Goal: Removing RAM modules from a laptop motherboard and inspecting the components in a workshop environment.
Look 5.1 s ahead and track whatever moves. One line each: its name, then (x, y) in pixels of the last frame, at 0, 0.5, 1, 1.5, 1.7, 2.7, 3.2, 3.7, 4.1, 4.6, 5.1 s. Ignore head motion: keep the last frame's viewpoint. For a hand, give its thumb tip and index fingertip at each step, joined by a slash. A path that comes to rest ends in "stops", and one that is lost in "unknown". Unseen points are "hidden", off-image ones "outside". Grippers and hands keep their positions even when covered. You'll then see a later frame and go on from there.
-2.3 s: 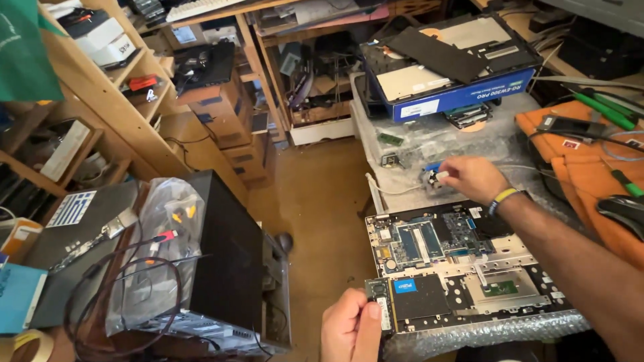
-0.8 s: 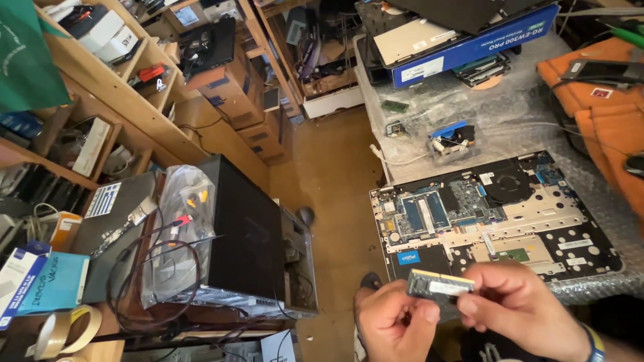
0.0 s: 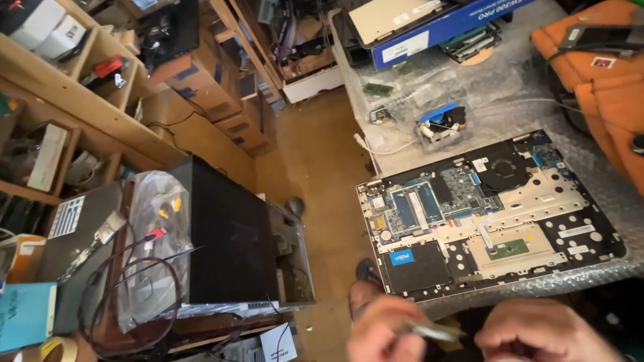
RAM module with white label: (433, 331) (385, 230) (403, 210) (404, 209) stops
left hand: (417, 325)/(427, 323) (376, 233)/(382, 243) (396, 203)/(395, 220) (398, 202)/(399, 217) (399, 201)/(400, 217) (407, 205)/(396, 215) (410, 217)/(400, 213) (411, 224)/(403, 205) (413, 225)/(403, 205) (414, 227)/(401, 205) (409, 235)/(400, 206)
right hand: (489, 360)/(486, 350) (563, 290)/(555, 270) unknown

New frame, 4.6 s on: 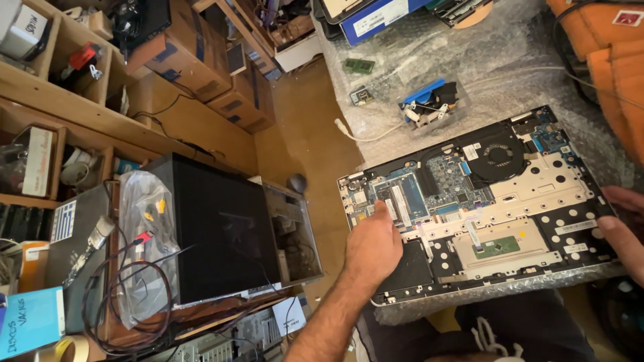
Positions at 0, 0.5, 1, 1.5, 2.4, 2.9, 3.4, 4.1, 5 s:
silver laptop with bottom cover off: (475, 206) (475, 206) (475, 206) (475, 206) (475, 206) (475, 206) (475, 206) (468, 218) (488, 208)
left hand: (391, 224)/(380, 199) (387, 233)/(379, 200) (367, 281)/(359, 253) (372, 316)/(372, 295) (364, 288)/(358, 288) (368, 280)/(364, 273) (332, 326)/(339, 306) (348, 314)/(350, 301) (383, 305)/(381, 289)
right hand: (602, 217)/(609, 189) (603, 216)/(608, 189) (599, 228)/(608, 198) (602, 269)/(635, 229) (614, 278)/(629, 237) (618, 275)/(628, 241) (534, 294)/(571, 245) (500, 292)/(497, 277) (520, 283)/(523, 259)

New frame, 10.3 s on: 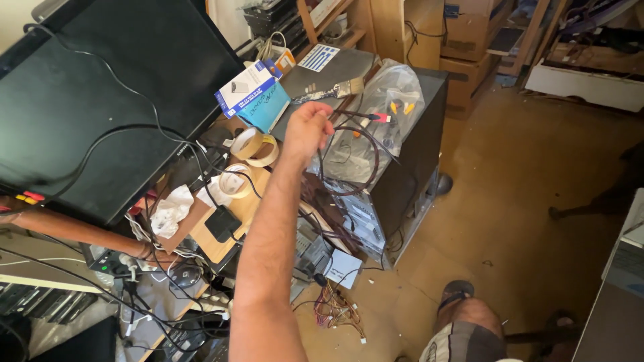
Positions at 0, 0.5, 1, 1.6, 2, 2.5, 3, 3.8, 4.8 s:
silver laptop with bottom cover off: (619, 292) (619, 292) (619, 292) (619, 292) (619, 292) (619, 292) (619, 292) hidden outside
black power cable with plug: (322, 161) (379, 154) (381, 210) (506, 346) (511, 272) (484, 254) (507, 249) (514, 250) (598, 254)
left hand: (321, 113)/(330, 110) (373, 134)/(379, 130) (397, 165)/(401, 168) (479, 228)/(484, 219) (570, 323)/(581, 306) (569, 237)/(569, 241) (598, 219)/(600, 220) (610, 222)/(611, 224) (622, 227)/(615, 238)

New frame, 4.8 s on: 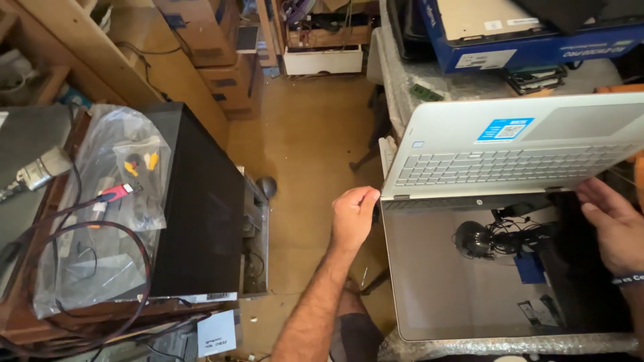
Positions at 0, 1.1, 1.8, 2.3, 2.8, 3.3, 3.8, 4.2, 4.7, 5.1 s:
silver laptop with bottom cover off: (498, 201) (456, 201) (467, 206) (471, 206) (465, 205) (487, 201) (495, 200) (481, 198) (463, 198) (473, 197)
black power cable with plug: (376, 209) (353, 216) stops
left hand: (374, 192)/(375, 202) (392, 267)/(383, 245) (414, 308)/(397, 273) (435, 321)/(410, 277) (424, 319)/(401, 276) (420, 307)/(404, 272) (416, 311)/(392, 265) (399, 321)/(379, 268) (372, 316)/(369, 265) (380, 315)/(376, 264)
right hand: (583, 208)/(590, 177) (575, 194)/(574, 179) (574, 199)/(571, 177) (574, 198)/(570, 177) (571, 195)/(567, 175) (571, 191)/(571, 175) (597, 194)/(595, 173) (596, 195)/(592, 169) (589, 202)/(581, 183) (597, 195)/(601, 174)

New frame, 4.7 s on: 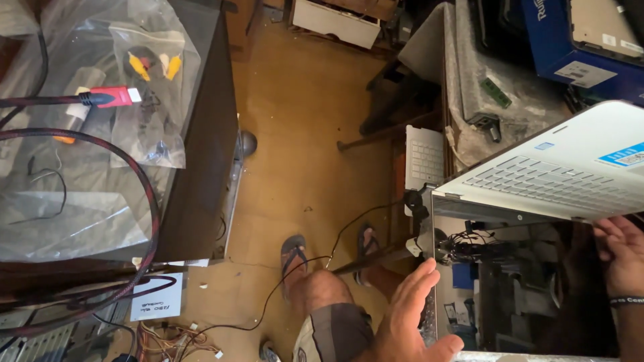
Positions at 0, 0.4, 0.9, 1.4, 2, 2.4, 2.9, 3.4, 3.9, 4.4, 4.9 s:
left hand: (458, 337)/(436, 271) (464, 337)/(441, 271) (477, 337)/(457, 280) (468, 320)/(440, 269) (474, 337)/(438, 276) (470, 337)/(436, 275) (472, 338)/(437, 275) (481, 343)/(444, 279) (479, 341)/(444, 279) (473, 336)/(438, 276) (470, 335)/(436, 276)
right hand: (602, 240)/(599, 221) (608, 236)/(616, 217) (592, 228)/(591, 210) (585, 224)/(587, 205) (582, 228)/(584, 208) (579, 227)/(582, 208) (583, 229)/(585, 209) (578, 227)/(580, 208) stops

